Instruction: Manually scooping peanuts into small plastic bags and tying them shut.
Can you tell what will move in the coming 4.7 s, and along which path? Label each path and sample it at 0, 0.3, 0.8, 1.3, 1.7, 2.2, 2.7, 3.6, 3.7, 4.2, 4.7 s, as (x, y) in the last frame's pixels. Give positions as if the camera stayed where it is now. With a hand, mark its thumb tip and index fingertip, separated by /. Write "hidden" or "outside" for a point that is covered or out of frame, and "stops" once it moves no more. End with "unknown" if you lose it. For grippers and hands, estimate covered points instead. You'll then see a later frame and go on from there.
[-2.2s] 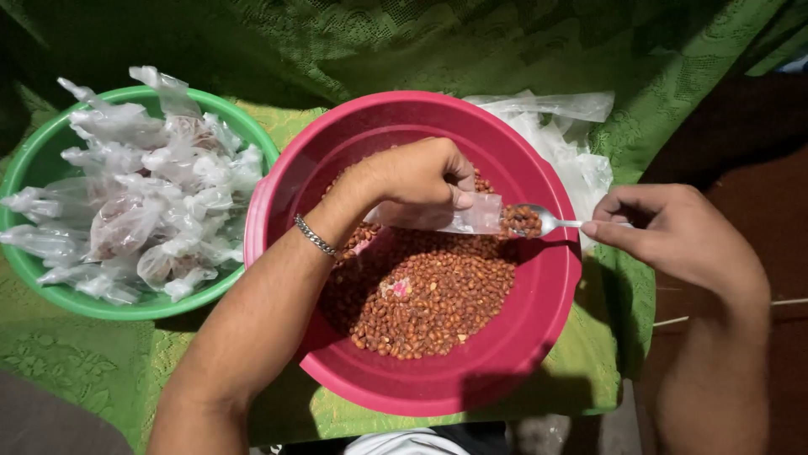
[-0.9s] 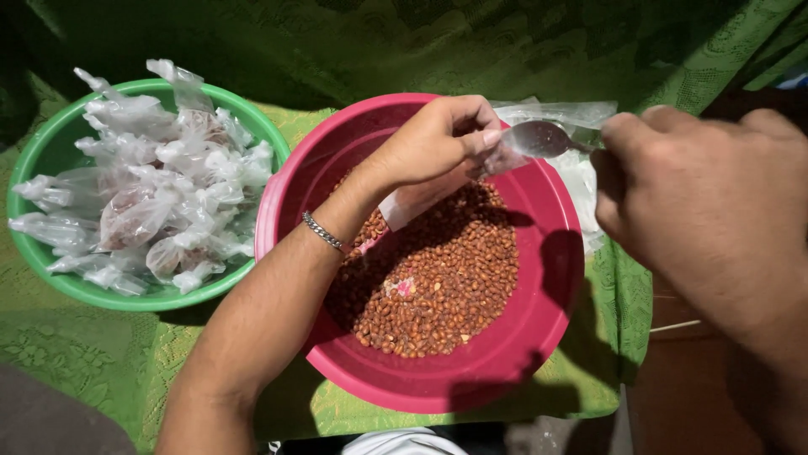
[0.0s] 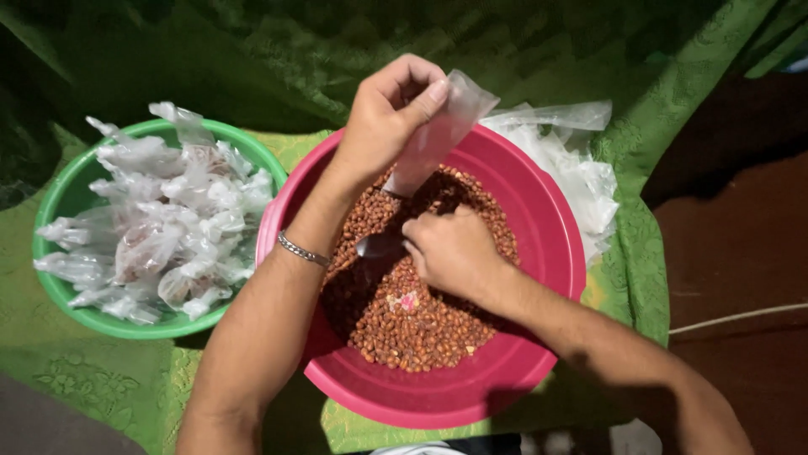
metal spoon: (401, 245) (384, 261) (396, 272) (583, 245) (618, 224) (620, 233) (602, 205) (417, 237) (423, 236) stops
small clear plastic bag: (438, 133) (437, 135) (417, 129) (449, 214) (465, 226) (463, 230) (463, 225) (426, 131) (428, 129) (454, 128) (456, 141)
left hand: (448, 86)/(446, 91) (452, 91)/(449, 97) (428, 77)/(421, 83) (495, 184)/(492, 188) (515, 193)/(509, 200) (516, 197)/(513, 202) (514, 189)/(513, 192) (431, 75)/(425, 80) (433, 72)/(429, 80) (454, 81)/(462, 74) (460, 115)/(468, 145)
right hand: (407, 244)/(417, 244) (393, 262)/(409, 259) (409, 270)/(417, 272) (624, 256)/(627, 263) (656, 231)/(677, 245) (658, 240)/(675, 251) (631, 213)/(653, 216) (430, 222)/(428, 219) (447, 225)/(454, 231) (439, 152)/(429, 157) (458, 120)/(458, 116)

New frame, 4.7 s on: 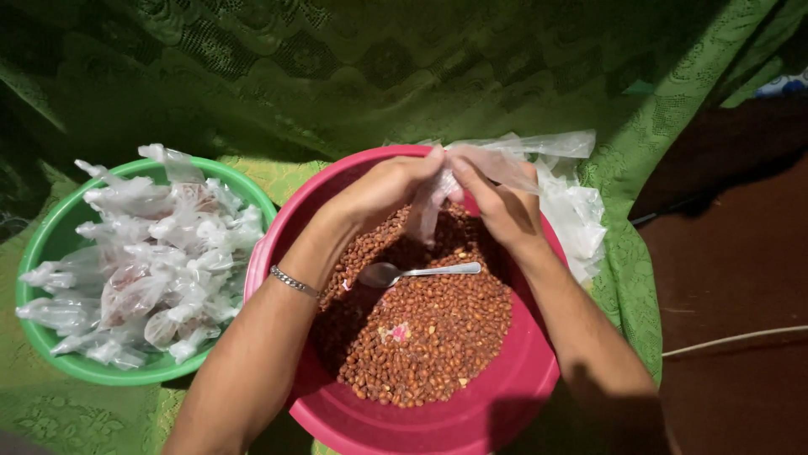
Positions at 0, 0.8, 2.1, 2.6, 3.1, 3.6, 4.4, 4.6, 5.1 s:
small clear plastic bag: (446, 181) (478, 158) (428, 198) (437, 203) (441, 233) (422, 213) (437, 157) (431, 171) (433, 185)
left hand: (449, 156)/(457, 184) (460, 172)/(445, 204) (421, 208)/(417, 223) (444, 182)/(440, 170) (440, 219)/(457, 211) (419, 205)/(413, 209) (442, 167)/(437, 164) (438, 177)/(434, 167) (453, 190)/(454, 187)
right hand: (447, 161)/(447, 156) (490, 139)/(481, 143) (444, 191)/(435, 200) (447, 174)/(440, 183) (450, 196)/(456, 206) (432, 194)/(432, 206) (426, 201)/(430, 205) (439, 190)/(447, 190) (437, 185)/(442, 178)

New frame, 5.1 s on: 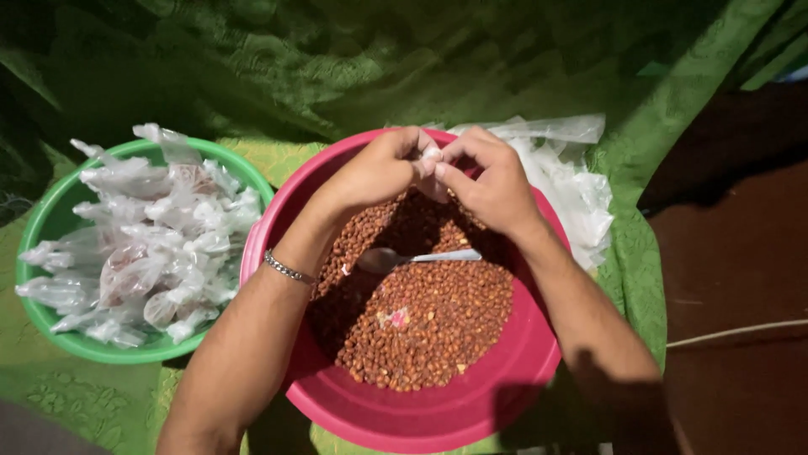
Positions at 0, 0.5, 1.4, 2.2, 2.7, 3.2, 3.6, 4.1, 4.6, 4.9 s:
small clear plastic bag: (431, 168) (448, 173) (437, 178) (298, 92) (175, 297) stops
left hand: (450, 173)/(452, 171) (448, 154)/(462, 145) (428, 145)/(430, 128) (244, 45)/(238, 38) (172, 187)/(167, 179) (314, 223)/(346, 185) (444, 173)/(448, 142) (457, 174)/(463, 151) (450, 173)/(454, 154) (452, 174)/(453, 153)
right hand: (434, 168)/(439, 161) (455, 153)/(455, 157) (438, 186)/(434, 178) (436, 159)/(436, 159) (433, 161)/(433, 163) (427, 171)/(429, 176) (442, 165)/(437, 149) (630, 198)/(632, 200) (582, 228)/(589, 233) (606, 224)/(611, 217)

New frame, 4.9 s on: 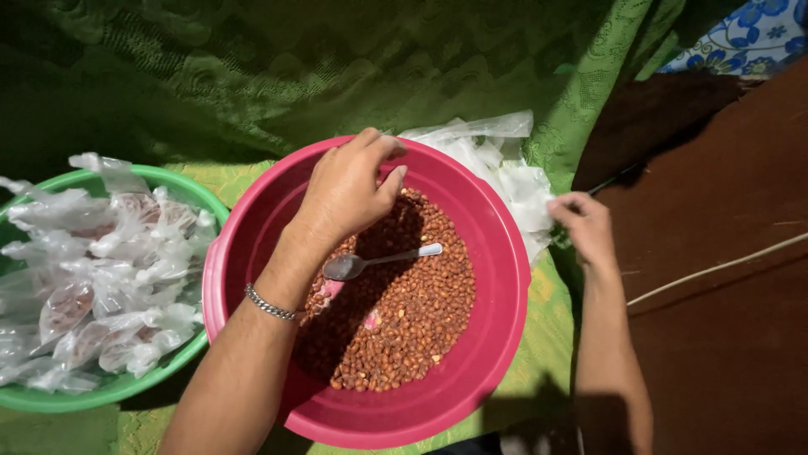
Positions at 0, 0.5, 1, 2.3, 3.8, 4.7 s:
metal spoon: (383, 259) (383, 259) (383, 259) (383, 259) (379, 265) (357, 229)
small clear plastic bag: (530, 202) (518, 138) (386, 162) (391, 175) (355, 157) (337, 129)
left hand: (402, 176)/(401, 157) (410, 163)/(413, 146) (384, 115)/(383, 113) (392, 136)/(396, 116) (350, 116)/(356, 112) (336, 99)/(345, 107)
right hand: (546, 210)/(549, 203) (554, 106)/(554, 111) (407, 148)/(410, 154) (409, 159)/(414, 172) (397, 257)/(387, 262) (396, 237)/(387, 252)

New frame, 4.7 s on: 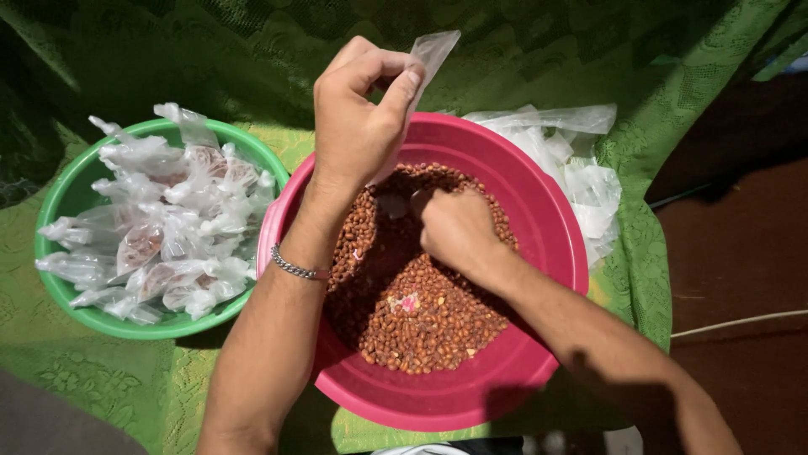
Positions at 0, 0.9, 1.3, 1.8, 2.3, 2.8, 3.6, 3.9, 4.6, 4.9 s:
metal spoon: (409, 207) (420, 225) (512, 243) (573, 258) (561, 261) (562, 253) stops
small clear plastic bag: (410, 101) (418, 115) (473, 165) (493, 219) (483, 228) (486, 229) (458, 245) (458, 250) stops
left hand: (414, 68)/(422, 78) (414, 82)/(422, 85) (478, 166)/(462, 170) (484, 227)/(478, 224) (490, 241)/(470, 230) (491, 239)/(473, 234) (481, 229)/(480, 237) (487, 238)/(480, 243) (479, 236)/(485, 244) (473, 233)/(485, 244)
right hand: (448, 221)/(435, 235) (432, 224)/(432, 230) (533, 249)/(527, 259) (601, 263)/(599, 270) (583, 268)/(583, 272) (586, 258)/(582, 266) (596, 258)/(591, 264) (599, 259)/(594, 264) (596, 255)/(590, 257) (591, 260)/(581, 260)

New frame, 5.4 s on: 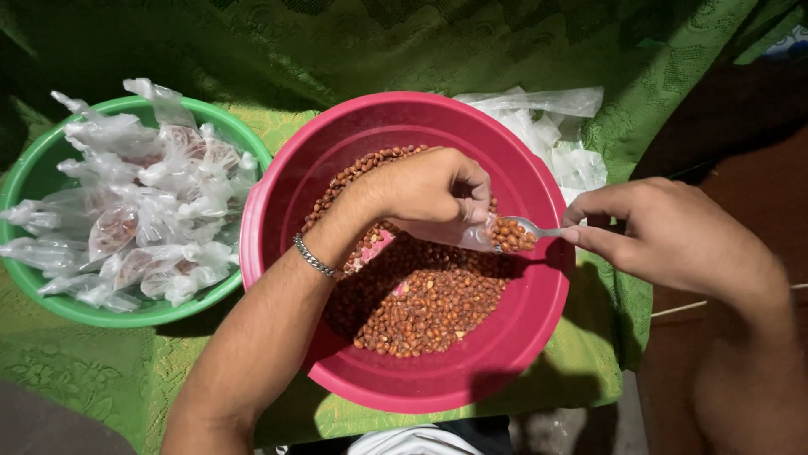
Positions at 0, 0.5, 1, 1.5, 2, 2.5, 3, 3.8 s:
metal spoon: (545, 233) (546, 221) (557, 207) (562, 202) (573, 190) (588, 180) (585, 167) (600, 108)
small clear plastic bag: (449, 234) (458, 228) (459, 220) (461, 211) (459, 202) (468, 185) (473, 183) (463, 151)
left hand: (480, 215)/(482, 221) (477, 208)/(480, 216) (491, 203)/(484, 206) (493, 194)/(483, 195) (490, 179)/(488, 180) (500, 165)/(489, 168) (502, 167)/(494, 170) (490, 116)/(489, 114)
right hand: (568, 237)/(566, 232) (565, 220)/(569, 214) (587, 200)/(597, 215) (588, 198)/(591, 185) (601, 183)/(617, 183) (620, 180)/(621, 188) (610, 165)/(622, 150) (638, 118)/(631, 121)

